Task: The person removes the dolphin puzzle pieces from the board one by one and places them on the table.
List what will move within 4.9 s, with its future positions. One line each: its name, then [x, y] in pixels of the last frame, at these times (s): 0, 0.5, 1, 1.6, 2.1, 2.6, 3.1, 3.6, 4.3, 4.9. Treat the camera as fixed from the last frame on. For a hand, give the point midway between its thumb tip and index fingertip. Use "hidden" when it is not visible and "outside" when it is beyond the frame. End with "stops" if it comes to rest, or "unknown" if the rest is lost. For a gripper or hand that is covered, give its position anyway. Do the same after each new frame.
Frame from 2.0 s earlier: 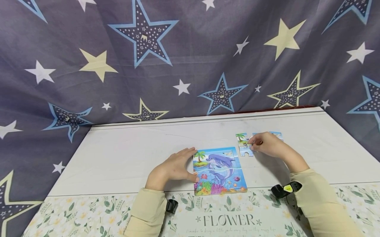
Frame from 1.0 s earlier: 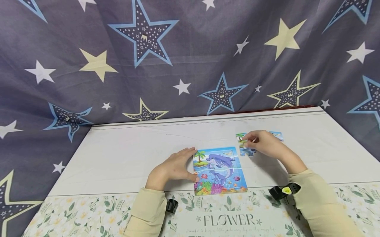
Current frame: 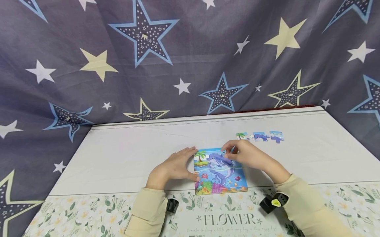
puzzle piece with dolphin belly: [218, 168] [218, 168] [218, 167] [217, 167] [217, 165] [217, 162] [216, 163] [217, 161] [231, 151] [242, 145]
right hand: [220, 154] [214, 161] [212, 164] [212, 165] [213, 164] [213, 163] [213, 160] [214, 156] [228, 147] [240, 142]

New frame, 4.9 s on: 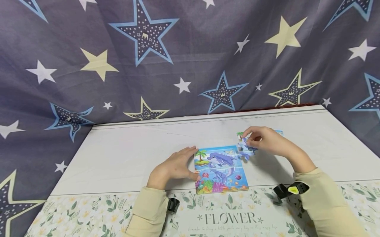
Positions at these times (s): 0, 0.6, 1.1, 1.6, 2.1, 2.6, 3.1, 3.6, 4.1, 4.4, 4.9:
puzzle piece with dolphin belly: [243, 144] [255, 142] [262, 142] [264, 144] [266, 148] stops
right hand: [241, 141] [252, 137] [258, 135] [260, 138] [259, 141] [257, 140] [254, 137] [247, 138] [238, 143] [234, 146] [227, 154]

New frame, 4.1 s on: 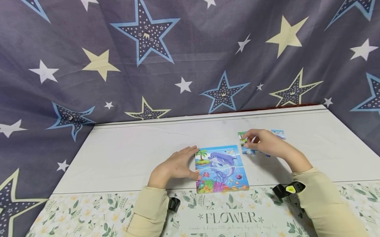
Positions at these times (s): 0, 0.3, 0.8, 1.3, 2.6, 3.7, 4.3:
right hand: [238, 142] [234, 146] [227, 154] [224, 161] [224, 164] [224, 164] [227, 160]

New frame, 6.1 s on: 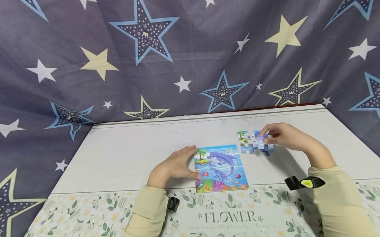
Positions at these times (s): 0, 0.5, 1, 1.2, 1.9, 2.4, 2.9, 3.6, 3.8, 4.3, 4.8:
blue puzzle piece with dolphin tail and water: [264, 143] [273, 141] [278, 142] [280, 142] [282, 146] stops
right hand: [257, 139] [266, 138] [272, 140] [274, 141] [276, 142] [277, 142] [273, 139] [249, 142] [243, 143] [228, 149] [215, 159]

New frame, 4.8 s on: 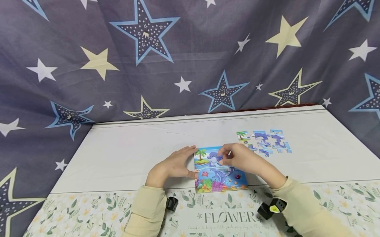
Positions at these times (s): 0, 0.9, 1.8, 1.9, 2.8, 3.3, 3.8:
corner puzzle piece with crab and green coral: [204, 182] [204, 182] [205, 180] [205, 180] [205, 177] [208, 175] [222, 174]
right hand: [215, 160] [202, 175] [201, 178] [201, 178] [201, 168] [204, 167] [217, 165]

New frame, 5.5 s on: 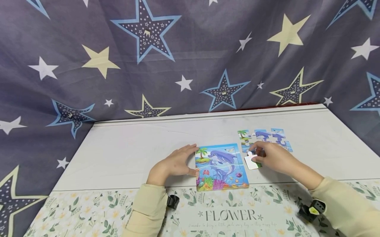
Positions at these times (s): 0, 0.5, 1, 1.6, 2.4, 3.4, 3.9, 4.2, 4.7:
puzzle piece with pink coral: [220, 182] [220, 182] [220, 182] [220, 182] [220, 181] [221, 180] [226, 174] [234, 172] [246, 165]
right hand: [246, 155] [245, 155] [233, 159] [219, 171] [217, 176] [218, 173] [223, 167] [229, 164] [242, 158]

